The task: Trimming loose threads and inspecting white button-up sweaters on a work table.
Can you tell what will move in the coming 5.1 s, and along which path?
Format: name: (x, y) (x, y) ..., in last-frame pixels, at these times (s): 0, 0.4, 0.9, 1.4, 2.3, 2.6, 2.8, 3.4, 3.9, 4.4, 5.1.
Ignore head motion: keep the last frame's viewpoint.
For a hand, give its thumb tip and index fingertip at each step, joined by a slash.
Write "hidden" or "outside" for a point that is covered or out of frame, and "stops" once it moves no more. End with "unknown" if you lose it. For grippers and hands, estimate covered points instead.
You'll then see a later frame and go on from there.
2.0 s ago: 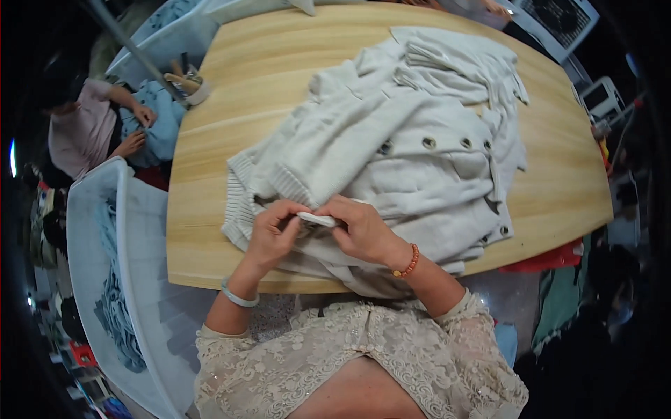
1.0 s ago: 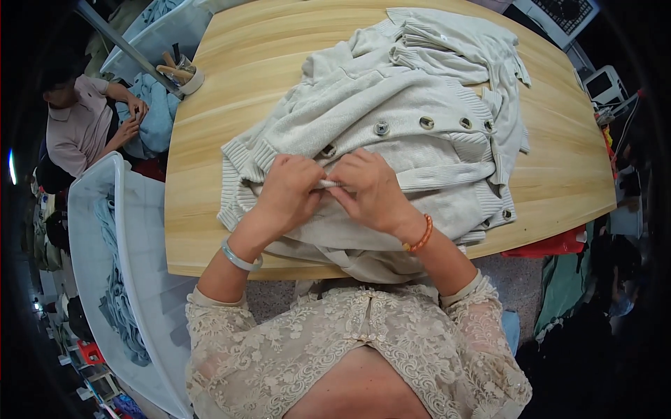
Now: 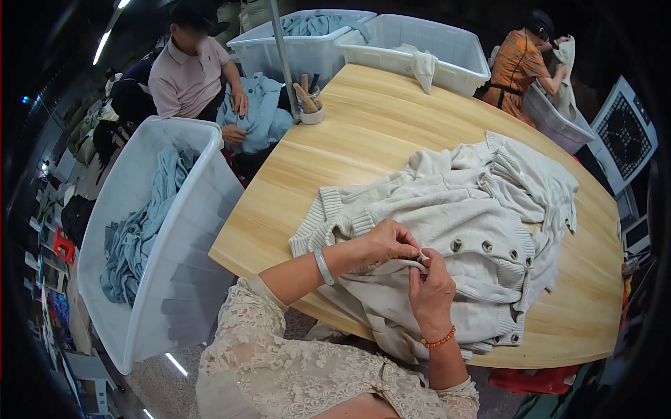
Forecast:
white button-up knit sweater: (430, 251) (433, 252) (438, 256) (436, 264) (459, 266) (458, 259) (466, 259) (459, 261) (476, 271) (478, 266) (471, 270)
left hand: (419, 254)/(416, 252) (402, 269)/(413, 256) (396, 255)/(400, 253) (395, 256)/(393, 250) (442, 254)/(441, 253) (432, 252)/(430, 254) (425, 272)/(437, 262) (415, 253)/(420, 256) (453, 260)/(463, 255) (462, 261)/(461, 256) (449, 267)/(455, 267)
right hand: (414, 268)/(424, 252) (411, 272)/(421, 255) (417, 272)/(416, 258) (438, 285)/(442, 280) (438, 275)/(456, 262) (423, 275)/(442, 258) (429, 276)/(442, 261) (431, 277)/(433, 274) (466, 299)/(469, 295) (461, 287)/(467, 285) (455, 285)/(462, 282)

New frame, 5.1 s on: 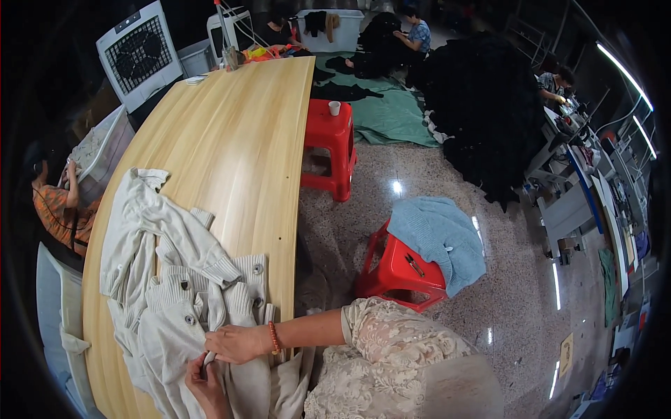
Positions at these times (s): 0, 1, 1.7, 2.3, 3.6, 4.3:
white button-up knit sweater: (204, 340) (203, 339) (206, 339) (206, 344) (207, 354) (201, 364)
left hand: (209, 364)/(208, 356) (202, 360)/(200, 361) (199, 326)/(197, 327) (211, 342)/(205, 330) (194, 328)/(191, 322) (226, 304)/(222, 303)
right hand: (221, 358)/(217, 348) (230, 327)/(230, 323) (220, 330)/(217, 325) (220, 334)/(219, 328) (238, 310)/(235, 303) (246, 311)/(238, 308)

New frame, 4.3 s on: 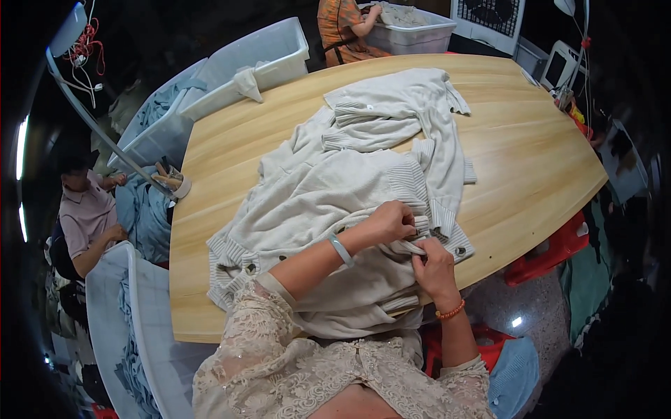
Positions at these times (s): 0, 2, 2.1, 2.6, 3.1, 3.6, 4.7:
white button-up knit sweater: (335, 225) (350, 243) (349, 241) (376, 226) (432, 220) (160, 189) (320, 220)
left hand: (409, 230)/(407, 225) (286, 195)/(292, 174) (282, 192)/(283, 171) (434, 301)/(455, 208) (397, 275)/(405, 220) (128, 190)/(153, 153) (315, 209)/(319, 190)
right hand: (416, 254)/(417, 245) (461, 212)/(454, 210) (443, 216)/(443, 215) (357, 264)/(364, 211) (478, 249)/(489, 219) outside outside

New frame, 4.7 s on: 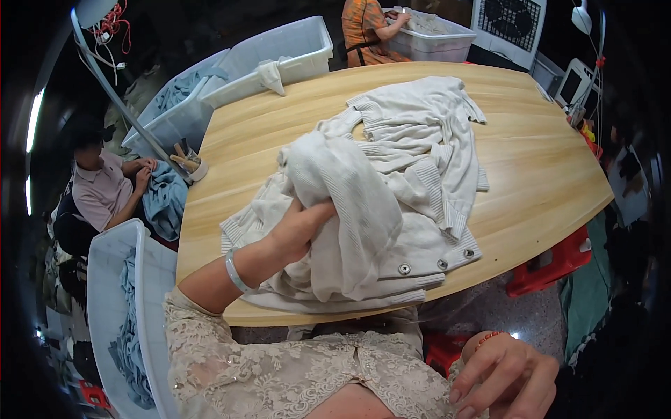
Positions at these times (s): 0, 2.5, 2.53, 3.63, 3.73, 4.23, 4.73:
white button-up knit sweater: (409, 236) (409, 236) (409, 236) (323, 233) (321, 229) (324, 213) (329, 233)
left hand: (338, 197)/(341, 181) (283, 280)/(290, 260) (283, 278)/(290, 259) (254, 220)/(261, 208) (249, 197)/(256, 186) (221, 220)/(230, 209) (249, 300)/(255, 278)
right hand: outside (469, 149)/(467, 155) (484, 141)/(481, 149) (409, 232)/(405, 221) (439, 198)/(429, 185) (456, 169)/(439, 153) (436, 258)/(439, 244)

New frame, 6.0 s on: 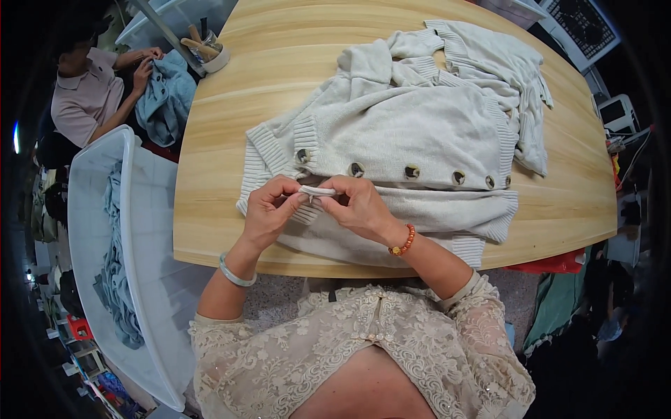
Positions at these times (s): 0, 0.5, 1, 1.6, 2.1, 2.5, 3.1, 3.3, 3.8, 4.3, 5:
white button-up knit sweater: (388, 168) (386, 156) (394, 157) (400, 162) (395, 162) (399, 172) (406, 168) (408, 161) (405, 159) (407, 165) (407, 174)
left hand: (304, 196)/(303, 192) (314, 168)/(314, 153) (341, 176)/(339, 176) (336, 206)/(340, 184) (315, 186)/(319, 180) (309, 189)/(312, 185) (337, 203)/(346, 187) (350, 184)/(350, 162) (365, 181)/(366, 177) (364, 194)/(370, 185) (352, 200)/(358, 196)
right hand: (321, 200)/(320, 197) (329, 210)/(329, 201) (351, 193)/(341, 167) (347, 198)/(340, 176) (343, 198)/(333, 177) (342, 207)/(334, 197) (365, 210)/(363, 200) (368, 210)/(362, 199) (373, 202)/(374, 175) (394, 200)/(379, 185) (377, 218)/(373, 209)

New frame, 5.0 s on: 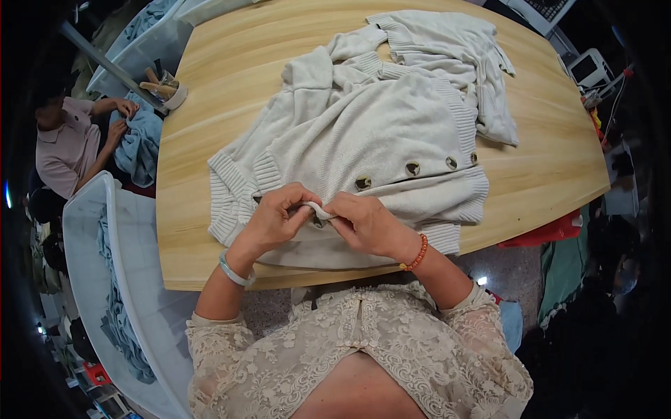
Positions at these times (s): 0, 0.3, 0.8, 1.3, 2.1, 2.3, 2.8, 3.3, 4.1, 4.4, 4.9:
white button-up knit sweater: (362, 173) (363, 171) (379, 169) (381, 170) (377, 167) (377, 162) (388, 160) (375, 168) (377, 169) (392, 165) (384, 160)
left hand: (310, 209)/(316, 204) (301, 195)/(308, 181) (357, 188)/(357, 188) (344, 202)/(352, 190) (347, 187)/(354, 175) (397, 187)/(406, 170) (406, 191)/(404, 190) (381, 203)/(392, 197) (411, 200)/(420, 187) (407, 198)/(404, 198) (392, 208)/(402, 199)
right hand: (335, 222)/(329, 214) (369, 213)/(368, 206) (364, 209)/(365, 191) (371, 207)/(366, 193) (405, 211)/(404, 204) (401, 211)/(403, 202) (406, 213)/(415, 185) (412, 210)/(405, 196) (415, 226)/(418, 220) (410, 221)/(411, 212) (400, 216)/(408, 203)

